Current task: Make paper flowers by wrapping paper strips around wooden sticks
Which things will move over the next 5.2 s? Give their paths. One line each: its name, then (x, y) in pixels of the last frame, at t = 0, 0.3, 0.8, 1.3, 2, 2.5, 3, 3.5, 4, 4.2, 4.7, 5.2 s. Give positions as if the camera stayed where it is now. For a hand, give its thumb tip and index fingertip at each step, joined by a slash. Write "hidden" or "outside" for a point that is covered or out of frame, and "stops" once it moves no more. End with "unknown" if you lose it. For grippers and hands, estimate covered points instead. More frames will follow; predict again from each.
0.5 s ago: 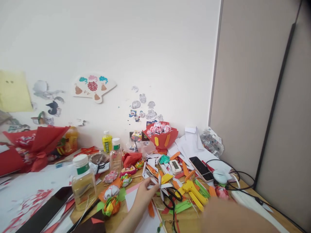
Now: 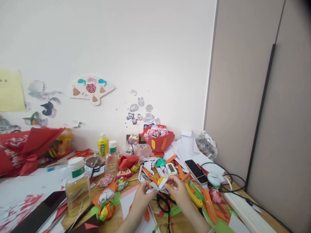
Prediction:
white and yellow paper flower: (158, 186) (161, 196) (158, 197) (159, 199) (159, 198) (158, 200) (159, 207) stops
left hand: (157, 191)/(152, 189) (162, 196)/(159, 191) (159, 197)/(157, 195) (160, 195)/(156, 192) (159, 198)/(157, 193) (161, 196)/(159, 193) (164, 199)/(156, 197) (163, 199)/(155, 199) (158, 197)/(159, 200) (158, 202)/(158, 202) (157, 205)/(156, 205) (157, 204)/(158, 203)
right hand: (166, 184)/(166, 182) (162, 190)/(161, 188) (164, 194)/(160, 189) (162, 195)/(160, 190) (163, 195)/(161, 190) (163, 196)/(162, 193) (159, 198)/(161, 196) (163, 200)/(162, 200) (165, 198)/(164, 201) stops

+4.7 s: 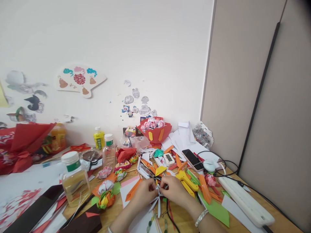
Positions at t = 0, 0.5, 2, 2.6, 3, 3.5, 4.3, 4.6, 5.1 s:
white and yellow paper flower: (158, 195) (159, 195) (160, 181) stops
left hand: (156, 192)/(154, 192) (156, 191)/(156, 190) (156, 178)/(154, 177) (155, 180)/(156, 174) (155, 179)/(158, 179) (157, 179)/(158, 177) (156, 179)/(155, 177) (155, 179)/(155, 177) (156, 178)/(155, 180)
right hand: (163, 189)/(162, 191) (163, 187)/(162, 189) (162, 176)/(160, 173) (159, 182)/(157, 176) (159, 183)/(156, 176) (162, 181)/(157, 177) (161, 180)/(156, 175) (160, 180)/(156, 176) (161, 181)/(158, 177)

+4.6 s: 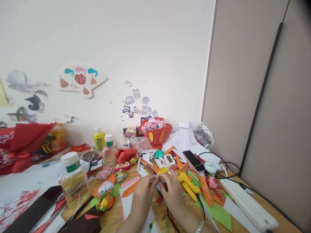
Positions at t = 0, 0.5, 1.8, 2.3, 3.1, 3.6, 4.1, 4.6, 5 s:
white and yellow paper flower: (157, 184) (160, 185) (160, 185) (159, 186) (158, 191) (159, 194) (158, 198) stops
left hand: (155, 180)/(156, 179) (156, 179)/(156, 182) (157, 181)/(158, 182) (157, 179)/(156, 183) (160, 182)/(155, 185) (157, 184)/(155, 188) (155, 192)/(157, 189) (155, 192)/(155, 195) (154, 194)/(155, 195)
right hand: (161, 182)/(157, 177) (161, 183)/(159, 179) (161, 182)/(160, 180) (161, 182)/(161, 181) (158, 183)/(161, 182) (159, 185)/(160, 184) (160, 192)/(160, 187) (162, 191)/(158, 189) (161, 190)/(156, 190)

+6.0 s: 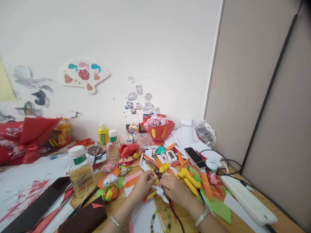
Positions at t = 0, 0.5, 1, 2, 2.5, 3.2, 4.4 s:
white and yellow paper flower: (159, 191) (160, 191) (159, 174) (161, 180) (161, 183) (161, 181) (161, 191)
left hand: (158, 176)/(156, 180) (157, 177)/(156, 181) (153, 167)/(151, 171) (161, 176)/(161, 174) (161, 177)/(159, 175) (160, 177)/(159, 179) (158, 184)/(159, 184)
right hand: (161, 184)/(156, 188) (162, 185)/(156, 190) (168, 169)/(166, 168) (164, 177)/(161, 172) (162, 177)/(162, 175) (165, 177)/(162, 179) (166, 183)/(164, 184)

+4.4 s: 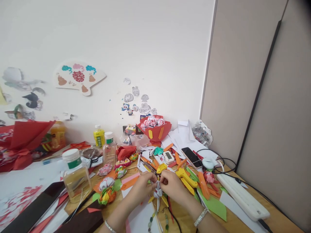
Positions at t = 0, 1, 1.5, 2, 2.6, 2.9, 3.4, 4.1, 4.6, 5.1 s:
white and yellow paper flower: (158, 192) (158, 200) (156, 199) (157, 195) (155, 186) (154, 187) (156, 189) (155, 178) (160, 174) (158, 179)
left hand: (155, 185)/(157, 185) (159, 185)/(156, 191) (158, 184)/(154, 190) (157, 180)/(153, 186) (153, 173)/(150, 179) (152, 172)/(149, 179) (155, 174)/(152, 181) (149, 168)/(149, 174) (154, 169)/(155, 174) (155, 170)/(154, 176)
right hand: (163, 184)/(161, 185) (161, 192)/(157, 191) (164, 195)/(155, 194) (166, 193)/(154, 196) (158, 195)/(153, 181) (155, 191)/(153, 184) (156, 194)/(152, 187) (160, 179)/(160, 173) (162, 175)/(159, 171) (159, 182)/(155, 176)

